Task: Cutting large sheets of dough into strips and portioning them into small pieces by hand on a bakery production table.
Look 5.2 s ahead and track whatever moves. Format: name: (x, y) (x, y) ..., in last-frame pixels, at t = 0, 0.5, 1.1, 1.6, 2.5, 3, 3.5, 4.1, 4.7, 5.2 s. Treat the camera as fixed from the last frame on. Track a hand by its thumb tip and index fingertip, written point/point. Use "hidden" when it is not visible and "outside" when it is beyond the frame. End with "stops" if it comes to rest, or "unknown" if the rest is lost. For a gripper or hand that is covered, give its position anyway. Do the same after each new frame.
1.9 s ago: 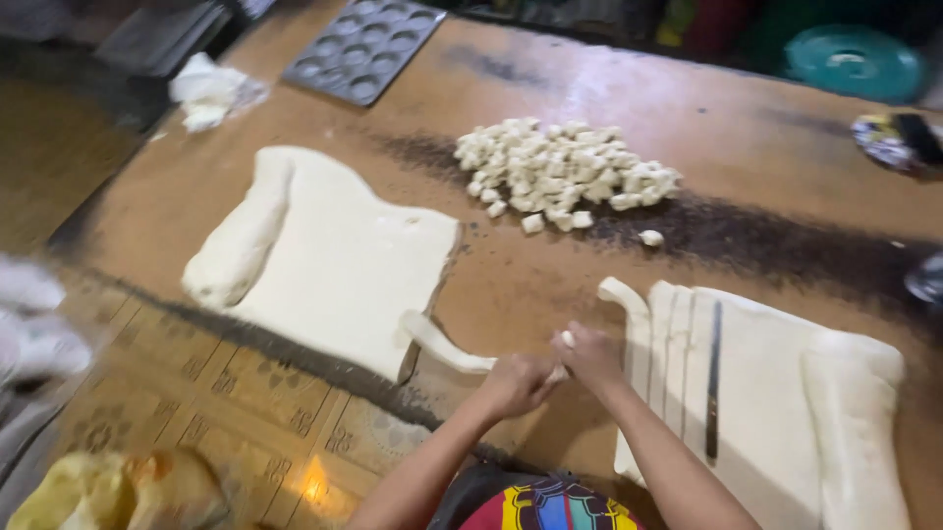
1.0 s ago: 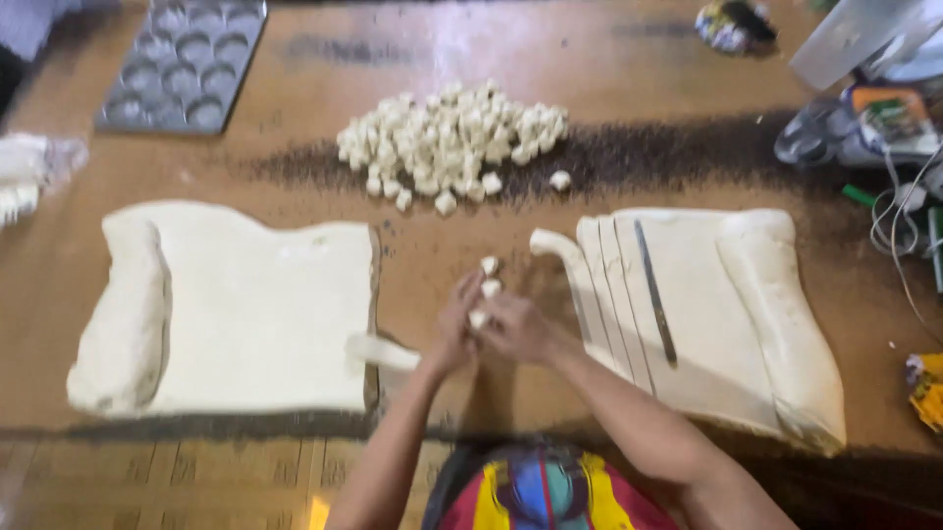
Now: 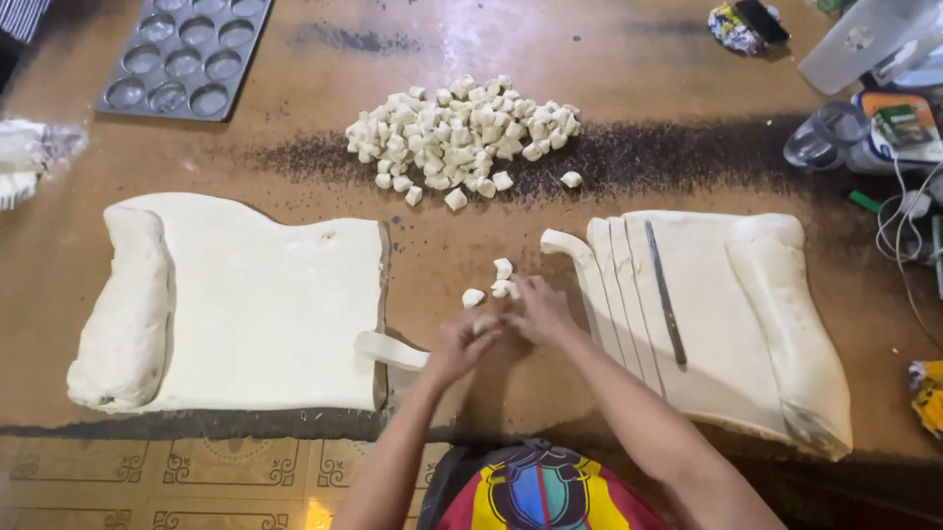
long dough strip: (401, 355) (406, 356) (414, 356) (398, 349) (402, 355) (479, 344) (479, 345) (495, 340) (510, 336) (482, 306)
left hand: (492, 337)/(500, 321) (491, 333)/(494, 335) (501, 338)/(498, 345) (475, 329)/(473, 342) (458, 324)/(453, 278) (493, 341)/(491, 312) (494, 347)/(499, 344) (496, 350)/(506, 338) (525, 346)/(518, 351) (489, 319)/(490, 301)
right hand: (500, 317)/(509, 289) (488, 308)/(500, 284) (488, 304)/(500, 293) (461, 301)/(476, 296) (458, 327)/(463, 316) (493, 325)/(497, 288) (483, 310)/(501, 293) (485, 305)/(498, 287) (510, 313)/(524, 307) (474, 314)/(481, 300)

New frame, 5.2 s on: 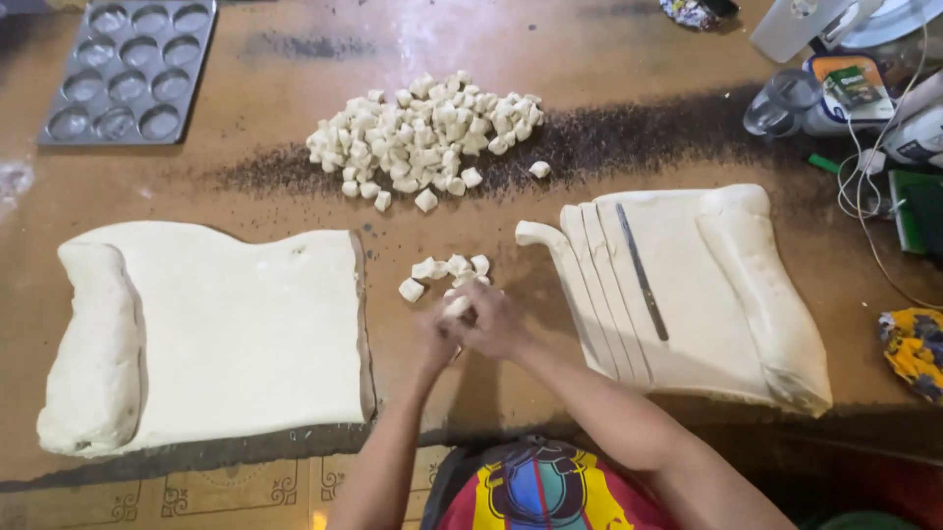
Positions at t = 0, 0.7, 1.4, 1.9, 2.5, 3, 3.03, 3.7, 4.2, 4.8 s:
long dough strip: (457, 309) (484, 323) (515, 357) hidden hidden hidden hidden hidden hidden hidden
long dough strip: (576, 291) (576, 291) (576, 291) (576, 291) (576, 291) (576, 291) (576, 291) (578, 308) (653, 323) (518, 318)
handful of small dough pieces: (448, 272) (448, 272) (448, 272) (448, 272) (454, 236) (410, 70) (410, 70) hidden hidden hidden
left hand: (465, 321)/(465, 303) (494, 325)/(492, 336) (513, 341)/(506, 361) (480, 321)/(473, 330) (452, 265)/(444, 221) (455, 346)/(452, 337) (455, 341)/(451, 330) (587, 337)/(641, 294) (611, 348)/(592, 277) (502, 377)/(502, 324)
right hand: (448, 318)/(454, 303) (478, 301)/(488, 294) (495, 302)/(508, 294) (466, 295)/(476, 293) (456, 267)/(453, 214) (481, 249)/(474, 229) (486, 265)/(478, 243) (526, 255)/(530, 232) (670, 310)/(700, 300) (595, 317)/(595, 304)

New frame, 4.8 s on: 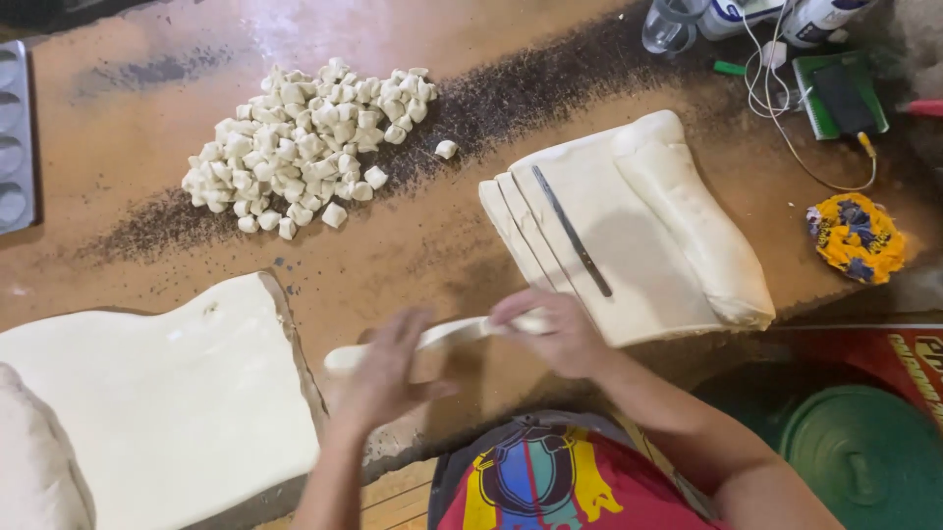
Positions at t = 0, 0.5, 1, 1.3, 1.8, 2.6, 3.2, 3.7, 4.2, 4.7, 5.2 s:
long dough strip: (442, 333) (375, 348) (398, 341) (368, 362) (389, 343) (374, 341) (373, 341) (367, 364) (359, 344) (360, 347) (377, 353)
left hand: (443, 395)/(431, 339) (457, 299)/(429, 260) (467, 344)/(462, 351) (423, 332)/(415, 271) (456, 323)/(453, 303) (438, 312)/(443, 262) (428, 310)/(424, 275) (423, 325)/(420, 272) (420, 332)/(411, 280) (436, 331)/(430, 320) (450, 322)/(451, 333)
right hand: (502, 331)/(497, 320) (439, 298)/(428, 280) (449, 299)/(472, 295) (423, 340)/(424, 314) (452, 322)/(453, 278) (429, 310)/(434, 301) (425, 319)/(421, 303) (429, 323)/(427, 300) (424, 320)/(425, 278) (425, 296)/(432, 269) (434, 294)/(446, 277)

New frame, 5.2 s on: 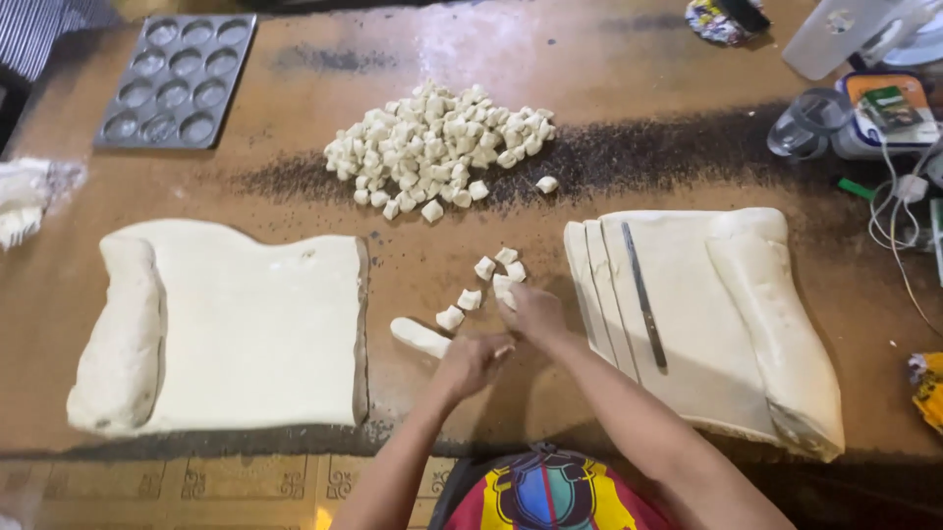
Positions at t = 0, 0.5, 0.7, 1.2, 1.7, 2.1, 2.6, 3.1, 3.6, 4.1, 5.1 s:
long dough strip: (427, 340) (408, 325) (395, 322) (417, 349) (497, 311) (466, 323) (433, 326) (512, 349) (524, 348) (495, 315) hidden
handful of small dough pieces: (491, 281) (491, 281) (491, 281) (491, 281) (491, 281) (491, 281) (491, 281) (491, 281) (491, 281) (491, 281) (473, 288)
left hand: (503, 334)/(499, 346) (472, 326)/(469, 331) (459, 326)/(462, 314) (478, 341)/(470, 352) (491, 334)/(493, 320) (458, 335)/(465, 285) (456, 337)/(453, 295) (519, 359)/(519, 350) (529, 362)/(522, 370) (490, 329)/(496, 322) (443, 331)/(431, 287)
right hand: (495, 306)/(510, 295) (458, 300)/(473, 299) (469, 307)/(483, 275) (468, 305)/(487, 299) (478, 318)/(485, 305) (461, 336)/(457, 315) (458, 329)/(468, 294) (505, 321)/(520, 301) (511, 323)/(529, 321) (475, 314)/(484, 307) (490, 312)/(514, 257)

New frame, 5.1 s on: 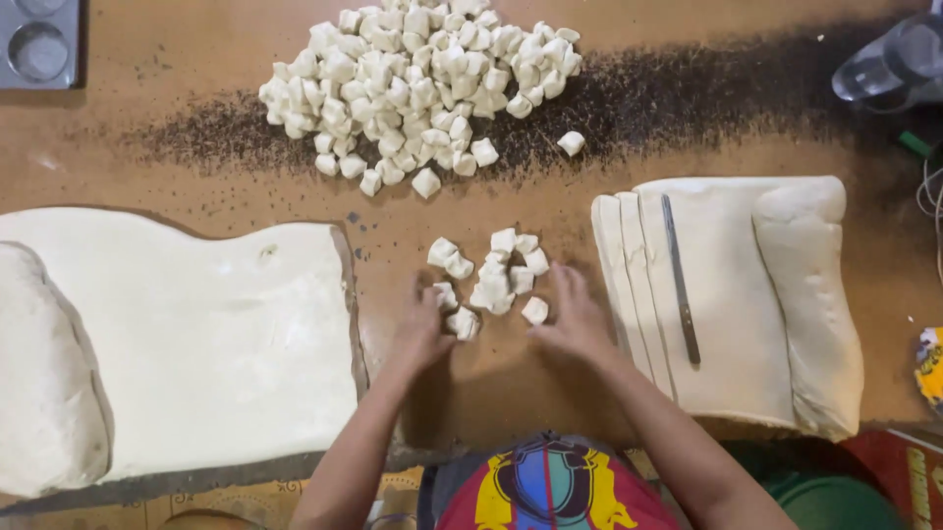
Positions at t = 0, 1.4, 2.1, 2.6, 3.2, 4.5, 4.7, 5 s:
long dough strip: (617, 287) (524, 346) (419, 415) (436, 404) (454, 373) (421, 371) (431, 364) (420, 385)
left hand: (464, 346)/(443, 292) (600, 334)/(592, 280) (542, 371)/(539, 338) (542, 397)/(539, 375) (539, 377)/(541, 330) (492, 373)/(492, 322) (526, 382)/(531, 373) (485, 375)/(494, 311)
right hand: (521, 328)/(546, 257) (670, 434)/(651, 403) (525, 397)/(523, 381) (532, 344)/(532, 309) (555, 378)/(550, 351) (492, 379)/(495, 375) (510, 336)/(522, 329) (493, 370)/(502, 354)

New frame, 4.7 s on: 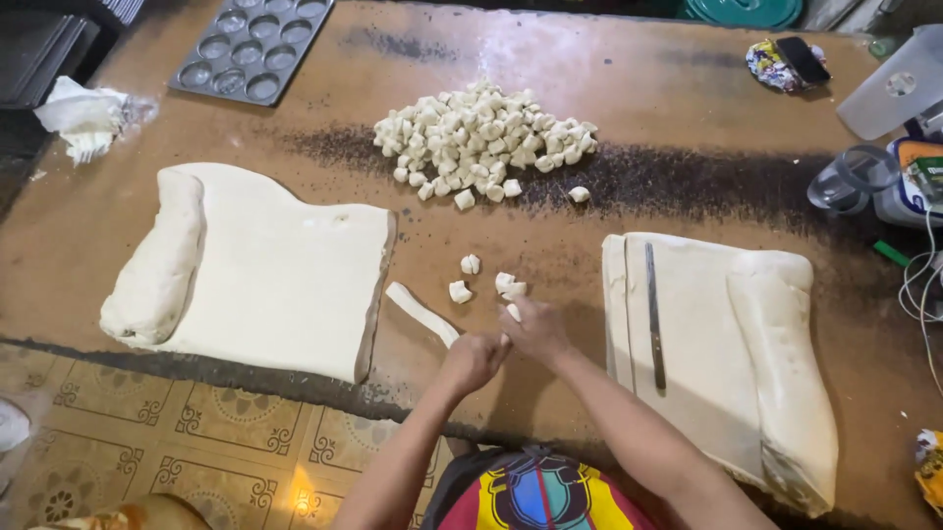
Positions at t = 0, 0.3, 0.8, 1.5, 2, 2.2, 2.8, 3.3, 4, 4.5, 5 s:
long dough strip: (433, 321) (420, 321) (409, 303) (420, 314) (412, 297) (407, 298) (492, 293) (488, 311) (496, 310) (511, 324) (535, 341)
left hand: (506, 359)/(512, 354) (472, 336)/(489, 277) (469, 332)/(487, 295) (472, 318)/(490, 274) (475, 324)/(482, 298) (467, 307)/(480, 275) (488, 314)/(491, 280) (490, 307)/(492, 266) (494, 326)/(501, 275) (520, 341)/(526, 310) (545, 347)/(541, 348)
right hand: (501, 317)/(512, 316) (479, 328)/(488, 317) (474, 321)/(490, 291) (479, 322)/(483, 309) (486, 311)/(495, 281) (456, 298)/(463, 287) (482, 306)/(487, 297) (482, 316)/(495, 304) (495, 320)/(499, 307) (519, 331)/(525, 300) (537, 317)/(550, 299)

